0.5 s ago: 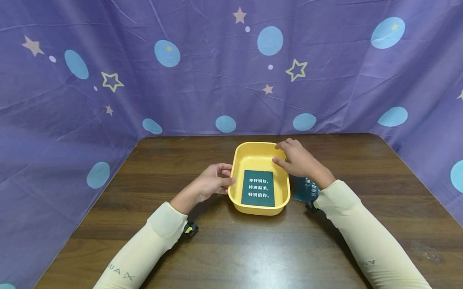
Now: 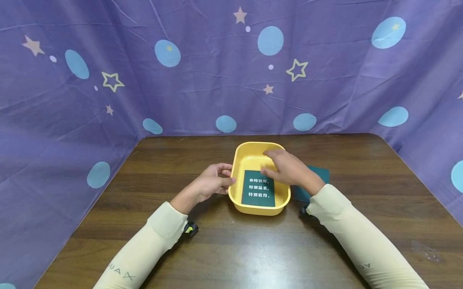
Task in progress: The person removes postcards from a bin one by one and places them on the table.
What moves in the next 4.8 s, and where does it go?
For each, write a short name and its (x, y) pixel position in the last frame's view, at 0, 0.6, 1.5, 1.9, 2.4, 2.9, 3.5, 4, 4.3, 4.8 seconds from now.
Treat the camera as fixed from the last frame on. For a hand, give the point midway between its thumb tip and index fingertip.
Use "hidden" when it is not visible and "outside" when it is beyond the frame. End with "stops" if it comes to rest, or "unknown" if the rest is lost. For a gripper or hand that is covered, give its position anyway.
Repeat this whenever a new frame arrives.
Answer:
green postcard with three lines of white text: (258, 189) (258, 189) (258, 187) (259, 186) (259, 185) (259, 183) (260, 179) (261, 176) (265, 169) (280, 154)
right hand: (257, 163) (253, 177) (254, 180) (254, 181) (255, 179) (255, 173) (256, 160) (259, 153) (266, 145) (286, 129)

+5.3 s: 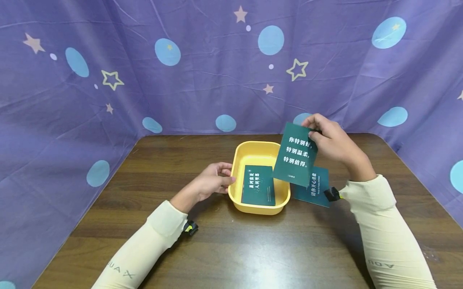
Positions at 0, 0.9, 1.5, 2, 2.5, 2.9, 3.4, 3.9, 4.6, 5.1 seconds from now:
green postcard with three lines of white text: (297, 154) (316, 156) (316, 166) (315, 176) (313, 180) (312, 182) (312, 182) (311, 183) (310, 179) (310, 179)
right hand: (301, 129) (322, 134) (319, 147) (316, 157) (309, 167) (307, 170) (308, 171) (308, 171) (303, 162) (288, 148)

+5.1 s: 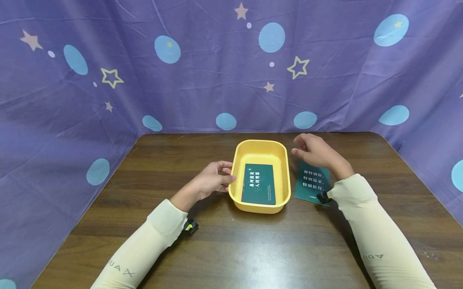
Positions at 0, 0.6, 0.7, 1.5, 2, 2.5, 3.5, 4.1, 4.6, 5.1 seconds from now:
green postcard with two lines of text and a small star: (259, 184) (259, 184) (259, 184) (259, 184) (259, 184) (259, 185) (258, 182) (259, 179) (261, 175) (263, 169)
right hand: (288, 147) (268, 148) (265, 150) (254, 166) (252, 170) (253, 175) (253, 169) (256, 164) (260, 156) (266, 150)

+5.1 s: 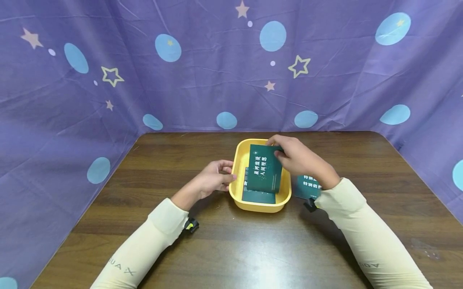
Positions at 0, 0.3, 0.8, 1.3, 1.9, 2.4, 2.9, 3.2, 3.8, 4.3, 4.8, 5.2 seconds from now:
green postcard with two lines of text and a small star: (264, 169) (270, 162) (283, 150) (308, 137) (322, 147) (320, 160) (317, 173) (315, 175) (314, 179) (313, 181) (313, 181) (314, 177)
right hand: (267, 149) (272, 143) (291, 129) (321, 118) (333, 124) (325, 139) (318, 153) (312, 161) (311, 167) (309, 169) (309, 169) (307, 165)

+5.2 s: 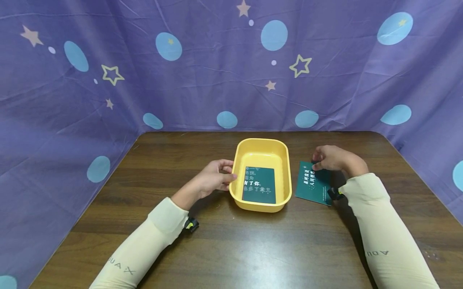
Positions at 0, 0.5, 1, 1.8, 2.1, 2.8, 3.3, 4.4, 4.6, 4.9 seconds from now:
right hand: (307, 165) (295, 147) (275, 144) (254, 164) (252, 172) (252, 178) (252, 177) (253, 164) (256, 160) (258, 157)

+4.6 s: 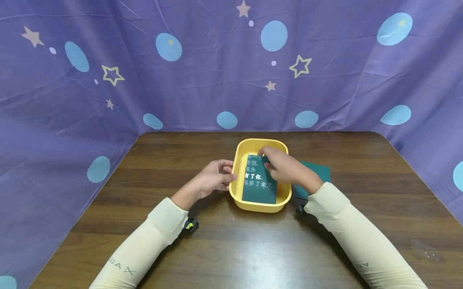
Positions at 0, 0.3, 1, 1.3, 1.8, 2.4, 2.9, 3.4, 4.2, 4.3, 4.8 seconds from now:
green postcard with gray and white handwritten text: (260, 179) (261, 178) (263, 173) (265, 171) (274, 160) (290, 148) (308, 150) (319, 158) (318, 175) (317, 175) (314, 179)
right hand: (256, 160) (258, 157) (262, 153) (264, 149) (276, 137) (297, 125) (314, 125) (323, 133) (317, 155) (312, 156) (305, 166)

